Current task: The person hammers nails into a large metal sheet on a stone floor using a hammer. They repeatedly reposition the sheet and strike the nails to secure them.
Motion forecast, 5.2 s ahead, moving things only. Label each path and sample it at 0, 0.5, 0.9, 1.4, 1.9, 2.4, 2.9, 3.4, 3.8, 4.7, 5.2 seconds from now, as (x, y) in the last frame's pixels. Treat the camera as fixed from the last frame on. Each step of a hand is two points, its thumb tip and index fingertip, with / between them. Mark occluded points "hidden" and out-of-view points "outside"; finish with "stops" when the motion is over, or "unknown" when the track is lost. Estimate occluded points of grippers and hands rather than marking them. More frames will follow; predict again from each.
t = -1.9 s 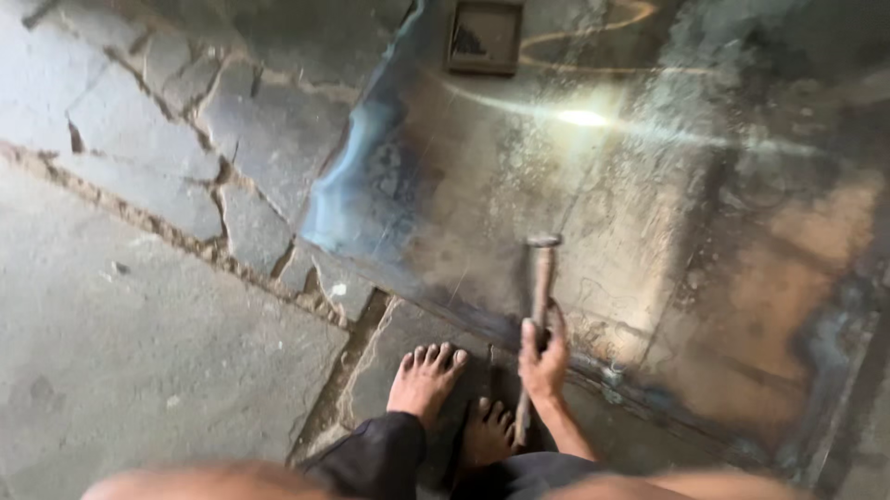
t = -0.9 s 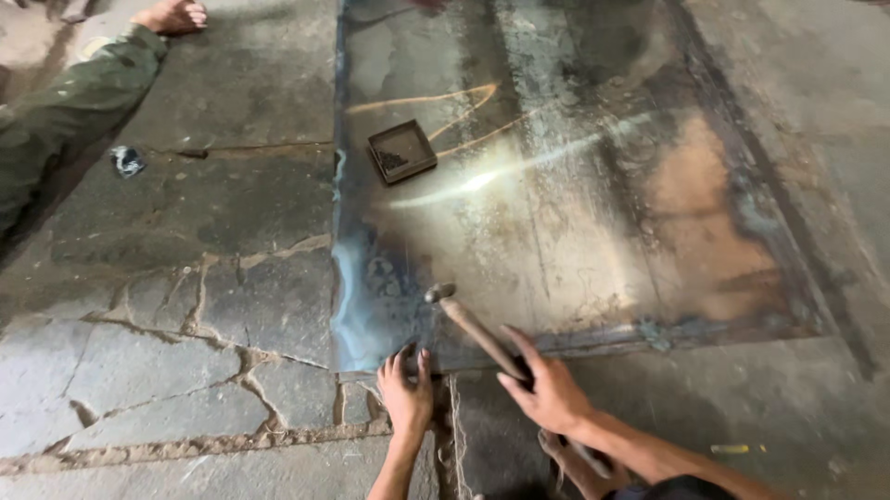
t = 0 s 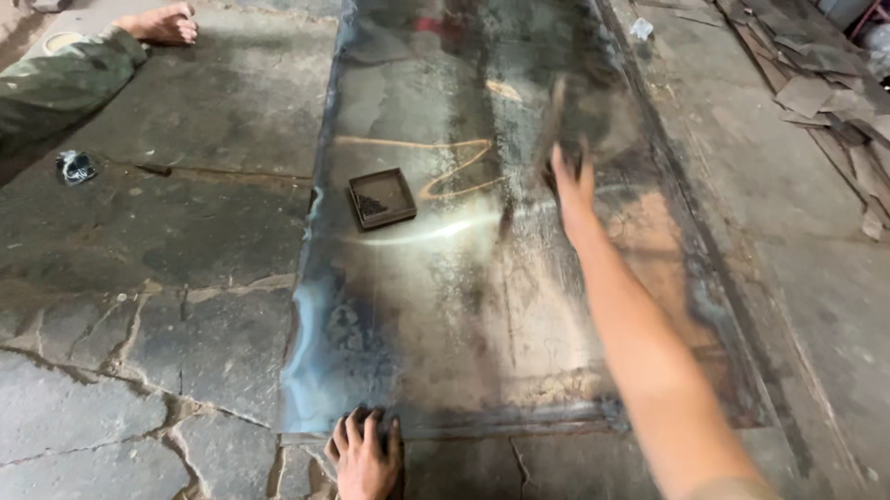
left hand: (393, 424)/(376, 407) (376, 436)/(360, 420) (370, 445)/(352, 428) (371, 376)/(352, 350) (420, 389)/(408, 357) (349, 413)/(305, 366) (345, 413)/(301, 366) (488, 448)/(486, 400) (487, 454)/(485, 409) (459, 451)/(448, 400) (441, 448)/(437, 397)
right hand: (554, 160)/(583, 146) (522, 441)/(517, 419) (636, 419)/(648, 403) (625, 419)/(635, 402) (629, 434)/(639, 415) (629, 437)/(640, 417) (627, 437)/(637, 419) (542, 416)/(548, 388) stops

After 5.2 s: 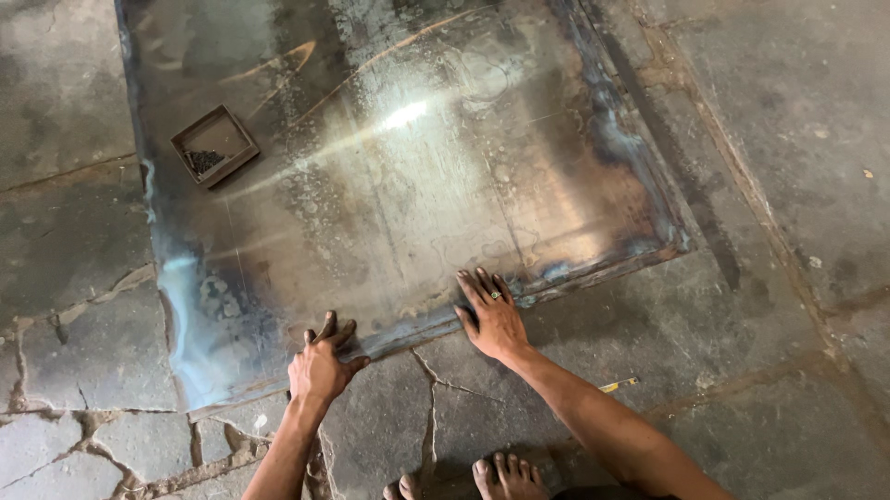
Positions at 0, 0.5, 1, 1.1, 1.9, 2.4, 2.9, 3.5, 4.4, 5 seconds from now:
wooden-handled hammer: hidden hidden hidden hidden hidden hidden hidden hidden (453, 252) (685, 291)
large metal sheet: (389, 169) (389, 169) (389, 169) (389, 169) (389, 169) (389, 169) (403, 228) (392, 234) (426, 279) hidden
left hand: (368, 366)/(353, 321) (369, 363)/(355, 321) (361, 340)/(338, 318) (342, 297)/(325, 269) (111, 170)/(136, 144) (166, 355)/(148, 364) (188, 373)/(175, 391) (203, 370)/(182, 395) (209, 385)/(170, 399) unknown
right hand: (459, 308)/(460, 276) (462, 308)/(460, 281) (463, 306)/(462, 281) (464, 306)/(463, 282) (465, 306)/(463, 283) (558, 259)/(576, 241) unknown

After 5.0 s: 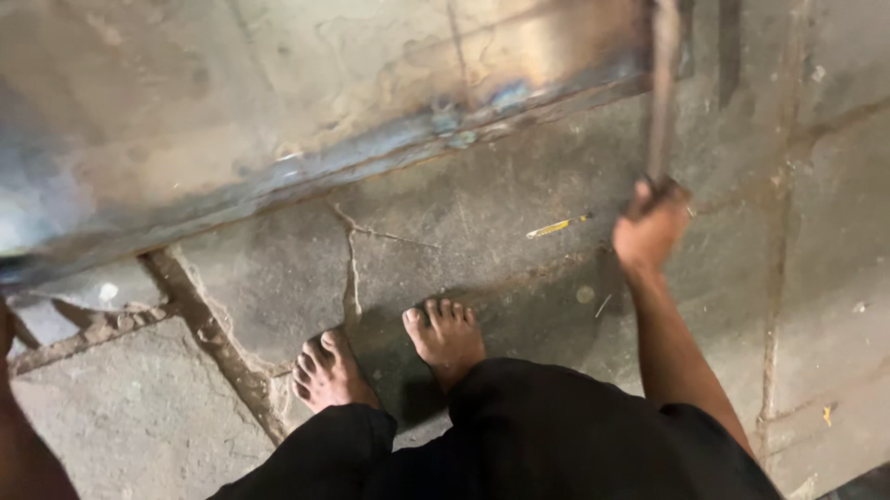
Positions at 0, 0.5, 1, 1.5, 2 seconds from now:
wooden-handled hammer: (662, 97) (726, 210) stops
large metal sheet: hidden hidden (16, 196) (243, 99) (234, 165)
right hand: (640, 185)/(660, 182) (611, 157)/(604, 152) (596, 72)/(577, 78) (586, 83)/(587, 88) (583, 86)/(586, 93)

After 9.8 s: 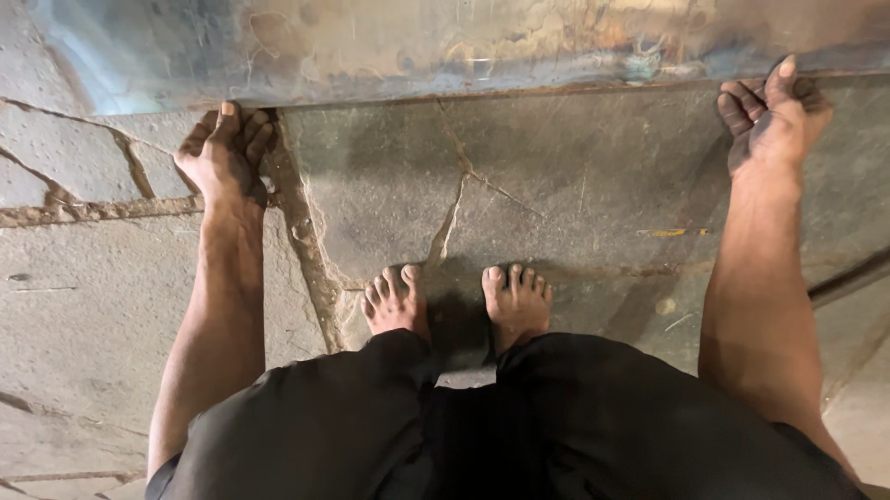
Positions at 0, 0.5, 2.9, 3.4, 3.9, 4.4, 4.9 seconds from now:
wooden-handled hammer: (851, 278) (851, 278) hidden hidden outside (265, 168) (265, 153)
large metal sheet: (473, 44) outside outside outside outside outside outside
left hand: (227, 103)/(231, 105) (228, 96)/(241, 107) (127, 66)/(175, 74) (128, 70)/(177, 82) (133, 67)/(198, 73) (121, 28)/(135, 65) (116, 42)/(127, 71)
right hand: (789, 53)/(777, 71) (783, 52)/(784, 51) unknown

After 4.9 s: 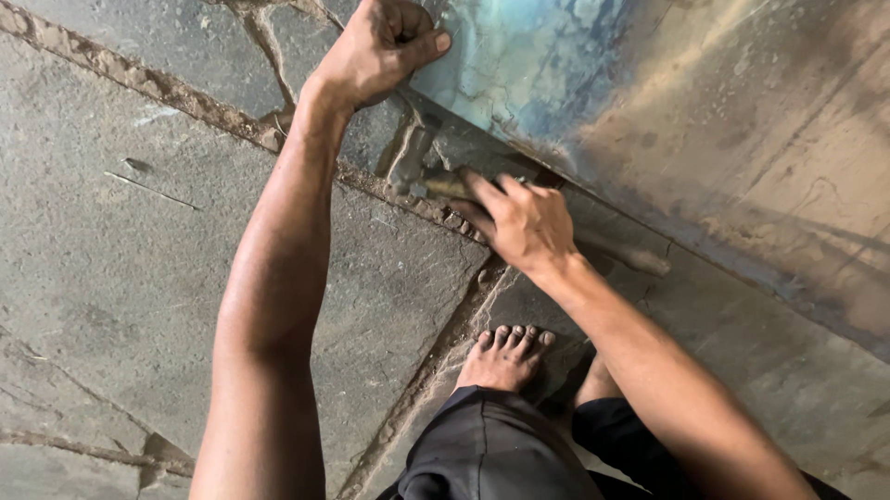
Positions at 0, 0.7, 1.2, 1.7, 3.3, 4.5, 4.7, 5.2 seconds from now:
wooden-handled hammer: (521, 212) (529, 168) (375, 6) hidden (717, 194) stops
large metal sheet: (695, 118) (816, 62) (708, 118) (715, 109) (684, 73) (727, 133) (734, 142) (664, 135)
left hand: (449, 44)/(425, 64) (460, 44)/(447, 51) (451, 50)/(446, 84) (444, 54)/(444, 86) (426, 51)/(421, 50) unknown
right hand: (468, 196)/(471, 166) (497, 169)/(526, 128) outside unknown

